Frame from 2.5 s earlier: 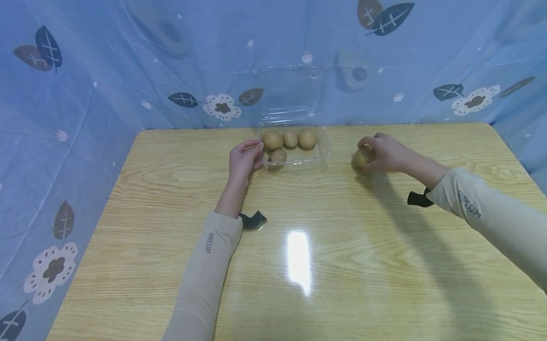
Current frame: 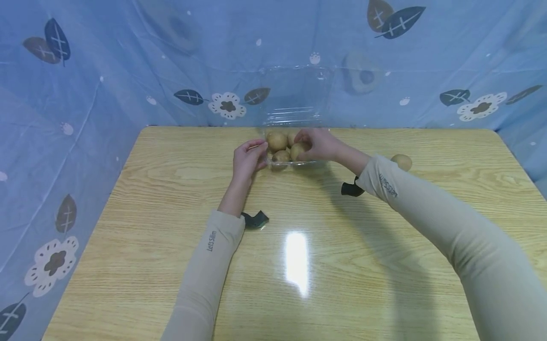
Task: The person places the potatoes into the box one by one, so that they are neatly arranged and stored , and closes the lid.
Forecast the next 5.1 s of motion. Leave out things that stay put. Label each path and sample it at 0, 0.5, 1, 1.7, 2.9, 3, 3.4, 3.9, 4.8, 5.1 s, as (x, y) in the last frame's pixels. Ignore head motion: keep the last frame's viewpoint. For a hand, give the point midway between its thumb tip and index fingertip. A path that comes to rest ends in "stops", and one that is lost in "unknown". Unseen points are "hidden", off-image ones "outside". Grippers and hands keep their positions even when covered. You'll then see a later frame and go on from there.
small round potato: (401, 163) (401, 163) (401, 163) (401, 163) (401, 163) (400, 164) (400, 163) (401, 162) (395, 158) (377, 151)
right hand: (298, 151) (309, 144) (327, 143) (378, 146) (402, 159) (402, 160) (402, 161) (402, 161) (394, 159) (376, 151)

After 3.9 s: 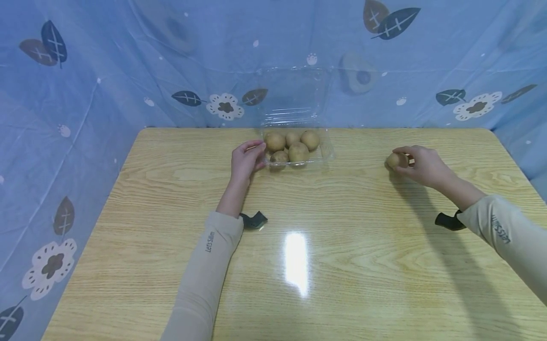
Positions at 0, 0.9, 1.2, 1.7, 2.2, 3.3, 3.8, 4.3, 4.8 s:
small round potato: (397, 162) (391, 158) (374, 151) (336, 141) (321, 142) (316, 147) (317, 149) stops
right hand: (399, 160) (392, 158) (373, 151) (335, 141) (320, 141) (316, 146) (315, 147) (317, 152) (317, 140)

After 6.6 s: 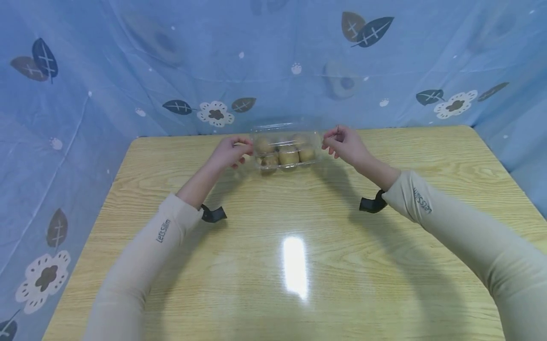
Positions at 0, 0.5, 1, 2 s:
clear plastic hinged box lid: (286, 135) (285, 147) stops
left hand: (253, 145) (255, 157) (256, 166) (257, 166)
right hand: (327, 138) (326, 154) (324, 161) (323, 162)

